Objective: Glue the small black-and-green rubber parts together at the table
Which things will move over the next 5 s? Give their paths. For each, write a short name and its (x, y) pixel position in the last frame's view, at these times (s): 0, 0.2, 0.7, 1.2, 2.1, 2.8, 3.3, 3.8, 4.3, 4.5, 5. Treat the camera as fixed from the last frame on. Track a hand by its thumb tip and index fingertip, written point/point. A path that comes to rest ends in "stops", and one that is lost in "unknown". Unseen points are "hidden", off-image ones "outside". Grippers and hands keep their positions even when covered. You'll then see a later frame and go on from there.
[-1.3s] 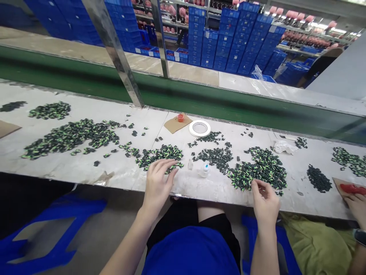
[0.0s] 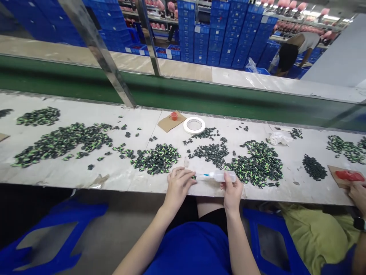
small glue bottle with blue tip: (222, 176) (214, 174) (212, 173) (212, 174) (214, 175) (193, 164) stops
left hand: (194, 178)/(196, 175) (192, 179)/(195, 174) (192, 178)/(193, 175) (193, 178)/(193, 176) (192, 178)/(193, 176) (187, 181)/(188, 177) (185, 180)/(187, 180) (191, 179)/(193, 178) (194, 182)/(197, 181) (196, 182)/(197, 180) (197, 185)/(199, 182)
right hand: (225, 172)/(222, 177) (216, 170)/(216, 177) (215, 171)/(215, 179) (215, 170)/(216, 180) (215, 171)/(217, 181) (188, 170)/(197, 158) (209, 159)/(207, 160) (208, 170)/(201, 169) (201, 181)/(199, 173) (201, 182)/(199, 176) (202, 187)/(203, 178)

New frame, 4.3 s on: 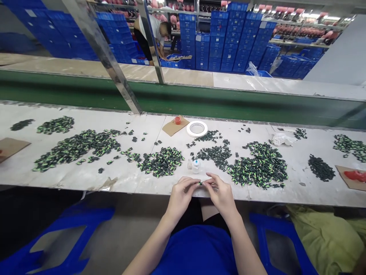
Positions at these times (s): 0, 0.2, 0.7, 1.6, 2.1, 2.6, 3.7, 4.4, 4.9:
small glue bottle with blue tip: (196, 166) (196, 166) (196, 166) (196, 166) (196, 166) (196, 166) (197, 165) (221, 175) (220, 178)
small black-and-green rubber part: (200, 183) (200, 183) (202, 185) (205, 187) (207, 186) (208, 195) hidden hidden hidden
left hand: (198, 183)/(201, 182) (200, 184)/(201, 181) (201, 186)/(203, 184) (203, 190)/(208, 188) (204, 185)/(209, 185) (205, 194)/(211, 195) (184, 161)/(189, 162) (198, 177)/(199, 174) (198, 178)/(198, 171)
right hand: (204, 183)/(203, 175) (205, 183)/(202, 177) (206, 188)/(206, 179) (207, 191)/(208, 181) (208, 190)/(210, 179) (208, 199)/(207, 187) (195, 168)/(198, 163) (222, 172)/(220, 175) (221, 173)/(220, 180)

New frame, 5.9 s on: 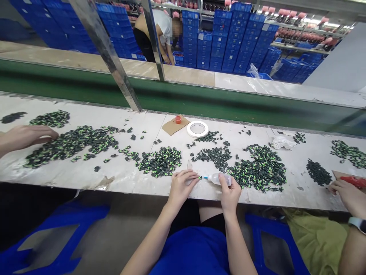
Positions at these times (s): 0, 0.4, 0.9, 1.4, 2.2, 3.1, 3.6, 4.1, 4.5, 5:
small glue bottle with blue tip: (219, 180) (219, 180) (226, 180) (196, 170) stops
small black-and-green rubber part: (200, 178) (200, 178) (200, 178) (187, 179) (185, 182) (199, 184) (203, 188) (208, 193) (249, 178) hidden
left hand: (198, 179)/(199, 178) (198, 179)/(199, 177) (198, 179)/(199, 177) (185, 181)/(187, 178) (181, 183)/(185, 182) (197, 186)/(201, 183) (201, 191)/(205, 189) (206, 196)/(209, 196) (181, 174)/(183, 170) (179, 164)/(182, 168)
right hand: (221, 174)/(220, 182) (220, 174)/(219, 182) (228, 175)/(225, 180) (192, 178)/(202, 164) (200, 155)/(200, 157) (202, 186)/(199, 184) (206, 192)/(207, 177) (208, 196)/(210, 185) (249, 182)/(247, 180) (191, 176)/(197, 166)

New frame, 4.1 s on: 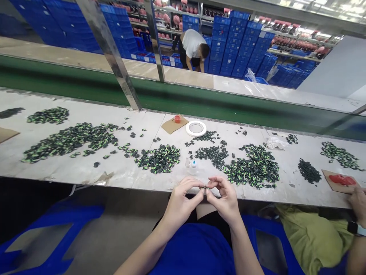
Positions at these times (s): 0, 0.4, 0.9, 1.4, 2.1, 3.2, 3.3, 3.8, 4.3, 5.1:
small glue bottle with blue tip: (193, 167) (193, 167) (195, 166) (225, 176) (216, 174) (217, 174) (217, 174) (218, 167) (193, 165) (193, 165)
small black-and-green rubber part: (205, 187) (245, 175) hidden hidden hidden hidden hidden hidden hidden hidden
small black-and-green rubber part: hidden hidden hidden (198, 177) (198, 177) (198, 177) (198, 177) (198, 178) (180, 176) (187, 178)
left hand: (204, 190)/(207, 190) (180, 169)/(182, 166) (178, 162)/(181, 165) (195, 178)/(197, 178) (196, 177)/(194, 178) (195, 178)/(194, 178) (195, 178)/(194, 178) (195, 178)/(197, 176) (175, 177)/(178, 178) (184, 179)/(187, 178)
right hand: (206, 190)/(208, 180) (244, 178)/(243, 177) (189, 172)/(195, 163) (221, 176)/(221, 176) (216, 169)/(214, 175) (215, 170)/(214, 176) (215, 169)/(214, 176) (217, 169)/(221, 170) (192, 175)/(200, 157) (212, 159)/(209, 158)

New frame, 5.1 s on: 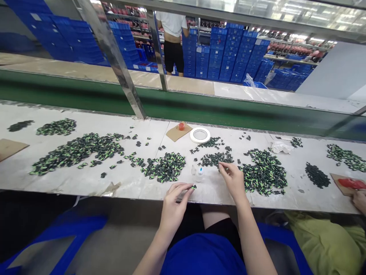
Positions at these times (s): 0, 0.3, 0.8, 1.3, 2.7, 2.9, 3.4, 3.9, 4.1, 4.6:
small glue bottle with blue tip: (200, 173) (200, 173) (200, 173) (200, 173) (200, 173) (200, 173) (202, 173) (230, 177) (231, 180) (220, 179)
small black-and-green rubber part: (194, 186) (208, 188) (213, 189) (217, 195) hidden hidden hidden hidden hidden hidden
small black-and-green rubber part: hidden hidden hidden hidden hidden hidden hidden (200, 174) (201, 184) (200, 184)
tiny black rubber piece: (219, 163) (212, 187) (214, 189) hidden hidden hidden hidden hidden hidden hidden
left hand: (191, 188)/(194, 187) (205, 190)/(208, 187) (211, 192)/(213, 189) (214, 197)/(218, 195) (188, 186)/(187, 184) (180, 180)/(180, 179) (183, 165)/(186, 167) (195, 174)/(199, 177) (199, 184)/(199, 186) (199, 184)/(199, 183)
right hand: (217, 166)/(214, 165) (214, 188)/(211, 187) (216, 192)/(213, 191) (219, 199)/(218, 187) (218, 172)/(214, 171) (220, 172)/(216, 170) (196, 179)/(202, 174) (230, 179)/(229, 178) (233, 180)/(231, 182) (220, 176)/(222, 185)

